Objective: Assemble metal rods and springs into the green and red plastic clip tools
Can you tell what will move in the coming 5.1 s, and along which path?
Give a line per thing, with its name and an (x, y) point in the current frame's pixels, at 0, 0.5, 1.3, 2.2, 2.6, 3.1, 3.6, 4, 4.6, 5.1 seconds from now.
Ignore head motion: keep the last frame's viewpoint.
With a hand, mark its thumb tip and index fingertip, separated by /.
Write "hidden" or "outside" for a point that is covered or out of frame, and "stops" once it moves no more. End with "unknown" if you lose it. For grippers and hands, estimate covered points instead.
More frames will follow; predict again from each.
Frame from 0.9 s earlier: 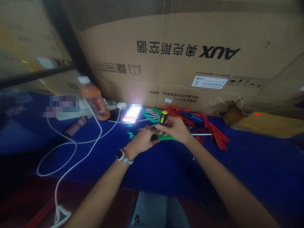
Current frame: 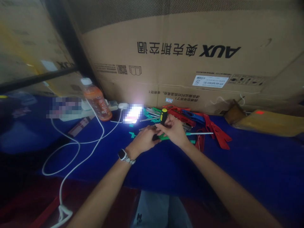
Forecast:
black and yellow screwdriver: (162, 122) (163, 122) (193, 139) (175, 144) stops
green plastic tool with metal rod: (171, 136) (171, 137) (181, 137) (182, 120) (217, 125) (205, 109) (205, 107) (203, 108) (200, 111) (200, 111)
left hand: (160, 140)/(161, 136) (160, 141)/(163, 135) (172, 139)/(169, 134) (171, 126)/(168, 121) (198, 131)/(198, 126) (195, 110)/(194, 108) (197, 108)/(192, 109) (191, 106)/(194, 106) (169, 120)/(173, 121) (163, 126)/(168, 127)
right hand: (155, 125)/(164, 124) (157, 125)/(161, 126) (190, 130)/(190, 138) (176, 135)/(180, 140) (205, 124)/(200, 129) (200, 122)/(197, 125) (203, 122)/(206, 117) (195, 124)/(201, 115) (193, 125)/(191, 117) (176, 117)/(174, 113)

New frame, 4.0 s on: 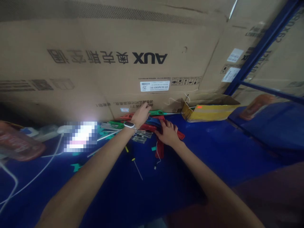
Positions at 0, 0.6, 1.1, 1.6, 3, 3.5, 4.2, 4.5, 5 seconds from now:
green plastic tool with metal rod: (157, 113) (150, 119) stops
red plastic handle shell: hidden hidden hidden hidden (116, 146) (117, 144) (121, 134) (133, 136) (122, 146)
red plastic handle shell: hidden hidden hidden hidden hidden hidden (147, 121) (135, 128) (111, 154)
left hand: (149, 113)/(152, 112) (121, 137)/(127, 136) (118, 145)/(124, 144) (110, 144)/(115, 142) (115, 142)/(115, 140) (113, 140)/(114, 139) (121, 133)/(122, 131) (131, 130)/(132, 131) (112, 150)/(115, 140)
right hand: (156, 130)/(160, 120) (151, 133)/(150, 125) (135, 129)/(133, 123) (141, 130)/(140, 129) (149, 132)/(148, 130) (144, 131)/(146, 130) (147, 124)/(149, 124) (139, 135)/(140, 134) (112, 159)/(114, 155)

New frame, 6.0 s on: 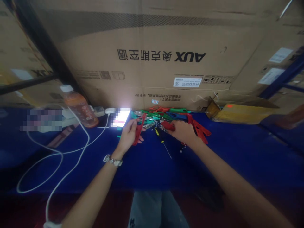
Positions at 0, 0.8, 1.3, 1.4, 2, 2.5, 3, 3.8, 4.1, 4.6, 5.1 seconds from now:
red plastic handle shell: (139, 130) (148, 144) stops
metal rod with wired mechanism: hidden (146, 117) (144, 116) (142, 115) (141, 114) (146, 114) (144, 115) (147, 118) stops
left hand: (139, 121)/(141, 121) (143, 121)/(144, 120) (138, 117)/(139, 116) (135, 117)/(136, 115) (142, 116)/(139, 116) (148, 115)/(144, 118) (144, 117)/(144, 119) (151, 124)/(152, 116) (159, 122)/(156, 119) (159, 124)/(155, 121) (157, 123)/(154, 122)
right hand: (167, 130)/(172, 127) (157, 120)/(158, 117) (156, 115)/(155, 114) (155, 118)/(155, 117) (160, 117)/(158, 116) (166, 117)/(166, 116) (164, 117)/(165, 119) (153, 122)/(151, 121) (154, 124)/(151, 120) (154, 126)/(151, 120) (158, 122)/(150, 120)

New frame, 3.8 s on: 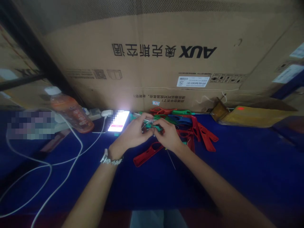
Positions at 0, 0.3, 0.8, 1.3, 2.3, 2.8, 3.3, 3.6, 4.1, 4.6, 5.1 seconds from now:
left hand: (152, 130)/(153, 121) (161, 129)/(158, 125) (161, 131)/(156, 127) (159, 130)/(156, 127) (158, 126)/(155, 126) (155, 123)/(151, 123) (154, 123)/(152, 122) (155, 124)/(153, 123) (155, 125)/(154, 125) (153, 125)/(153, 125) (152, 130)/(155, 124)
right hand: (154, 128)/(152, 127) (155, 130)/(152, 126) (156, 132)/(151, 125) (160, 128)/(151, 125) (158, 119)/(157, 117) (160, 120)/(162, 124) (159, 123)/(163, 127) (158, 126)/(162, 129) (155, 130)/(155, 129) (155, 129)/(156, 130) (155, 127)/(156, 130)

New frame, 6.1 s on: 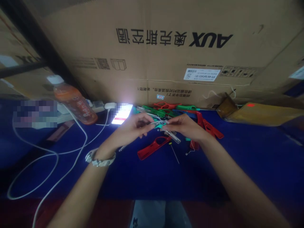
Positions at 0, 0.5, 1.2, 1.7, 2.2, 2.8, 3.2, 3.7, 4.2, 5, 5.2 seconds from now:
red plastic handle shell: (153, 148) (153, 149) (153, 140) (159, 144) (162, 144) (161, 145) stops
metal rod with wired mechanism: (152, 124) (151, 139) (160, 147) (161, 134) (165, 134) (147, 122) (145, 131) (154, 129) stops
left hand: (157, 127)/(155, 125) (155, 155)/(149, 146) (161, 142)/(158, 145) (148, 134)/(155, 131) (159, 150)/(153, 139) (150, 129)/(145, 124) (145, 134)/(148, 129) (149, 135)/(159, 124) (151, 133)/(156, 128) (152, 136)/(157, 130) (152, 131)/(156, 129)
right hand: (162, 129)/(162, 130) (158, 139)/(161, 140) (158, 129)/(158, 130) (167, 116)/(167, 117) (169, 117)/(169, 118) (171, 117)/(171, 118) (167, 134)/(168, 135) (169, 133)/(169, 134) (167, 130)/(168, 132) (164, 132)/(166, 135) (165, 131)/(167, 135)

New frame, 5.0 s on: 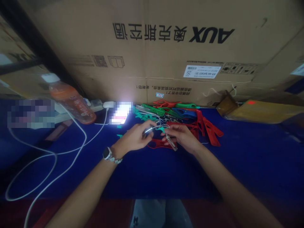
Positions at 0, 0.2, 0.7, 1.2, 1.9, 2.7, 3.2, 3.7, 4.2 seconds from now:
left hand: (152, 135)/(156, 128) (152, 130)/(156, 127) (151, 127)/(153, 127) (148, 128)/(148, 131) (148, 127)/(146, 134) (148, 126)/(146, 136) (149, 132)/(152, 126) (148, 134)/(151, 130) (149, 134)/(151, 129)
right hand: (164, 130)/(166, 134) (164, 129)/(167, 133) (161, 131)/(166, 133) (160, 136)/(160, 130) (154, 130)/(156, 131) (153, 129)/(150, 127) (155, 127)/(153, 128) (158, 129)/(157, 130) (160, 128)/(159, 129)

